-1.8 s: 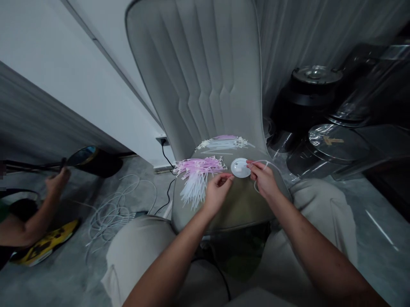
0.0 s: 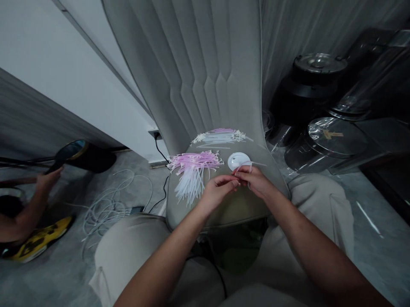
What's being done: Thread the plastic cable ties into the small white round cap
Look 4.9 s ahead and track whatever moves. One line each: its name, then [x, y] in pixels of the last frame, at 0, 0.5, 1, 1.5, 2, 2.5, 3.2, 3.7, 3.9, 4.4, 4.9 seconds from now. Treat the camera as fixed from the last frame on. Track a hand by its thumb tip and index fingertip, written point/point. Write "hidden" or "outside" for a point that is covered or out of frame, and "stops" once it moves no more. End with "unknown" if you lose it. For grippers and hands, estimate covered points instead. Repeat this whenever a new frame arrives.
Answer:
pink plastic cable tie: [245, 164] [248, 161] [255, 159] [273, 156] [270, 155] [271, 157] [271, 160] [273, 160] [272, 160] [269, 161] [263, 164]
white plastic cable tie: [256, 164] [253, 166] [258, 168] [271, 170] [269, 170] [270, 173] [271, 177] [271, 177] [271, 176] [269, 176] [264, 176]
left hand: [240, 182]/[239, 182] [236, 177]/[234, 176] [234, 174]/[233, 173] [233, 170]/[232, 168] [239, 173]/[239, 172] [238, 172]/[239, 173] [239, 172]/[239, 176] [238, 171]/[239, 177] [237, 171]/[237, 176] [236, 170]/[236, 173] [226, 165]/[227, 167]
right hand: [234, 174]/[232, 175] [236, 168]/[235, 171] [241, 166]/[240, 168] [246, 162]/[247, 162] [249, 158]/[251, 165] [249, 159]/[247, 165] [250, 162]/[249, 168] [248, 162]/[249, 168] [248, 160]/[246, 165] [243, 162]/[239, 164] [234, 167]/[231, 164]

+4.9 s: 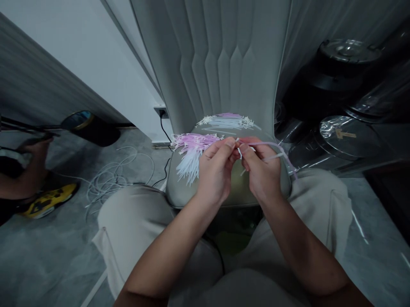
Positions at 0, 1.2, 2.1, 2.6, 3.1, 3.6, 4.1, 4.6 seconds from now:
pink plastic cable tie: [274, 144] [281, 150] [289, 149] [292, 155] [294, 148] [293, 150] stops
white plastic cable tie: [273, 157] [278, 163] [284, 159] [287, 161] [288, 160] [286, 163] stops
left hand: [234, 141]/[235, 144] [240, 146]/[240, 147] [245, 150]/[244, 152] stops
right hand: [243, 144]/[239, 142] [249, 146]/[246, 145] [251, 149]/[250, 150] [252, 152]/[252, 155] [255, 146]/[247, 146] stops

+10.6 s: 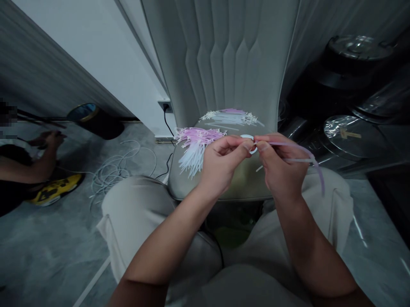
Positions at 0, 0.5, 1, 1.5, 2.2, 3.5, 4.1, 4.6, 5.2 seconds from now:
pink plastic cable tie: [300, 148] [300, 148] [298, 152] [299, 163] [310, 160] [306, 152] [298, 143] [309, 135] [299, 149]
white plastic cable tie: [293, 160] [294, 161] [292, 165] [292, 173] [301, 172] [299, 162] [291, 156] [303, 154] [304, 165]
left hand: [252, 144]/[251, 147] [252, 143]/[248, 148] [251, 144]/[250, 148] [253, 145]/[251, 150] [255, 146]/[251, 153] [253, 148]/[248, 151] [257, 156]/[252, 155] [255, 146]/[252, 145] [249, 148]/[246, 150]
right hand: [259, 142]/[254, 141] [258, 143]/[253, 141] [259, 143]/[254, 143] [260, 147]/[254, 146] [264, 148]/[261, 144] [258, 149]/[255, 149] [255, 150]/[254, 152] [274, 134]/[264, 138] [267, 145]/[262, 144]

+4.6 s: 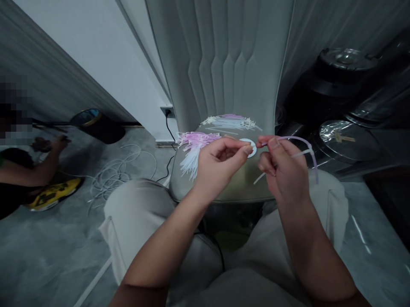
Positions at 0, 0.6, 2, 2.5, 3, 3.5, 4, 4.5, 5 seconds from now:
pink plastic cable tie: [299, 138] [289, 150] [281, 142] stops
white plastic cable tie: [295, 155] [294, 165] [276, 158] stops
right hand: [269, 138]/[260, 141] [262, 147]/[258, 146] [258, 141]/[257, 151] [257, 142]/[256, 153] [256, 141]/[256, 151] [256, 142]/[256, 152] [255, 142]/[256, 153] [254, 140]/[255, 155] [254, 142]/[255, 157]

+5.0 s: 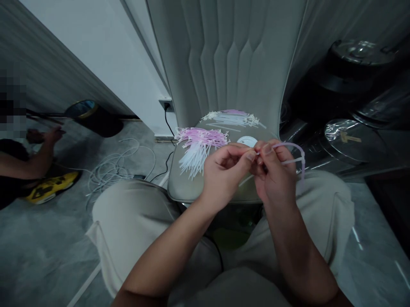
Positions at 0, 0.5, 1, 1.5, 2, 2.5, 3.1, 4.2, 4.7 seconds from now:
pink plastic cable tie: [292, 144] [292, 144] [292, 147] [294, 150] [288, 147] [292, 142] [293, 144] [305, 141] [301, 148]
white plastic cable tie: [287, 162] [288, 162] [287, 166] [288, 168] [285, 165] [288, 160] [289, 162] [298, 161] [296, 168]
left hand: [254, 153]/[254, 157] [254, 154]/[255, 157] [253, 154]/[252, 157] [250, 154]/[250, 157] [249, 152]/[250, 154] [258, 156]/[258, 156] [258, 157]/[256, 162] [265, 157]/[262, 163] [270, 153]/[268, 160]
right hand: [263, 143]/[262, 158] [265, 144]/[264, 158] [265, 145]/[263, 158] [262, 146]/[261, 158] [257, 145]/[259, 156] [265, 139]/[265, 154] [261, 143]/[265, 157] [269, 142]/[272, 154] [277, 142]/[274, 152]

